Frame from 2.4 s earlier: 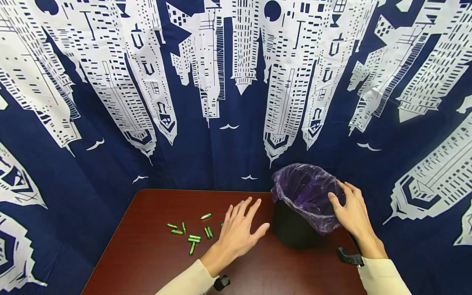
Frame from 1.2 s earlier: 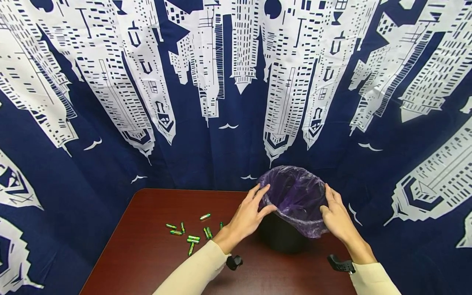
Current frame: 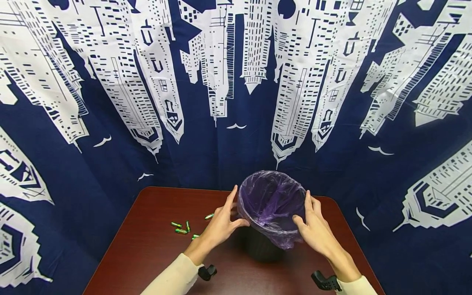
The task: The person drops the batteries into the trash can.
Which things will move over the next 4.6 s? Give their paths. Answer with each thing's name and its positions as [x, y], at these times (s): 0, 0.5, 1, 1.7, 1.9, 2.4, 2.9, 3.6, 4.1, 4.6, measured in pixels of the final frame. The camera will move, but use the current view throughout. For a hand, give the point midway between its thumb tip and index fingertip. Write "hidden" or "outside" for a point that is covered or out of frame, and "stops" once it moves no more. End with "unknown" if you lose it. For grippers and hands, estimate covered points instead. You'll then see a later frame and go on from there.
green battery: [176, 225] [176, 225] [176, 225] [176, 225] [176, 225] [176, 225] [176, 225] [176, 225] [177, 224] [181, 210]
left hand: [248, 204] [241, 205] [241, 207] [227, 213] [220, 220] [199, 234] [184, 226] [182, 227] [180, 227] [182, 213]
right hand: [306, 202] [299, 202] [295, 188] [288, 188] stops

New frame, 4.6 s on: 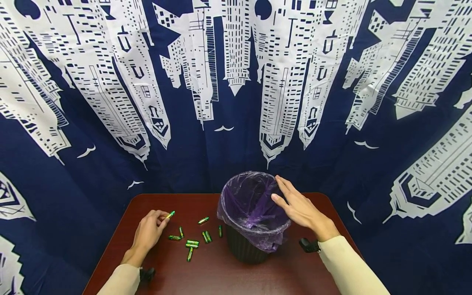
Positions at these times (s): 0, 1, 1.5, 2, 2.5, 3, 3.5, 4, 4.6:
green battery: [170, 216] [209, 180] [234, 174] [248, 174] hidden hidden hidden hidden hidden
left hand: [173, 218] [213, 182] [238, 176] [252, 176] [249, 176] [244, 179] [234, 182] [218, 188] [202, 205]

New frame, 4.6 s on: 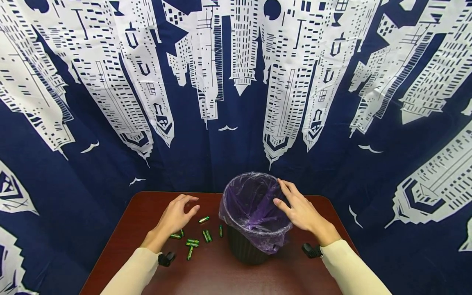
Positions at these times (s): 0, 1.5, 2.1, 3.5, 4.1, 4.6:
green battery: [176, 236] [176, 236] [175, 236] [180, 220] [196, 205] [211, 190]
left hand: [204, 204] [183, 236] [183, 237] [188, 221] [204, 206] [220, 191]

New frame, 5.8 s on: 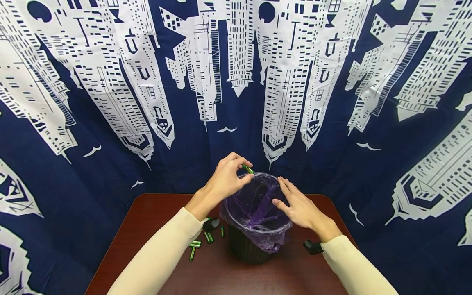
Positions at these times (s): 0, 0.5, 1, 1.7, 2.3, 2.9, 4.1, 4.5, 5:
green battery: [248, 170] [250, 190] hidden hidden hidden hidden hidden hidden hidden
left hand: [257, 172] [261, 170] [254, 172] [233, 180] [213, 194] [197, 213] [190, 232] stops

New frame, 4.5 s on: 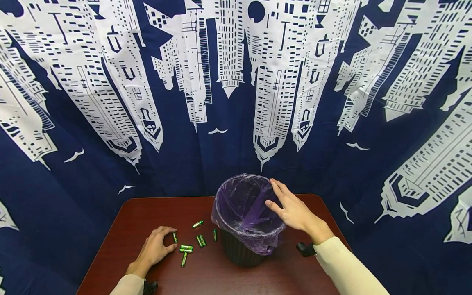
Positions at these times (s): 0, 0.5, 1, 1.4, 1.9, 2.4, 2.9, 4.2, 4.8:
green battery: [175, 237] [175, 237] [174, 236] [173, 232] [177, 222] [185, 215] [196, 203] [235, 182] [235, 218]
left hand: [182, 238] [182, 238] [181, 237] [179, 232] [184, 222] [192, 214] [204, 204] [242, 184] [245, 184]

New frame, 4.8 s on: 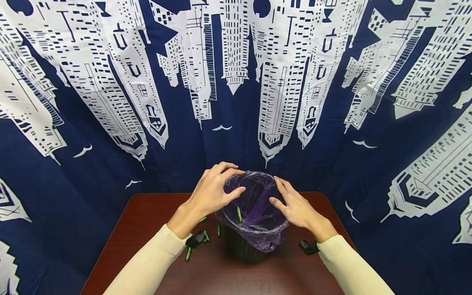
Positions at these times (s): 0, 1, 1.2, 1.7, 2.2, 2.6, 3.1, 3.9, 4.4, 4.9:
green battery: [239, 215] [246, 226] stops
green battery: [204, 219] [204, 219] [204, 219] [204, 219] [204, 219] [204, 219] [204, 219] [202, 219] [200, 215] [198, 207]
left hand: [249, 181] [231, 185] [226, 186] [213, 193] [209, 205] [209, 212] [209, 218] [204, 222] [202, 218] [201, 210]

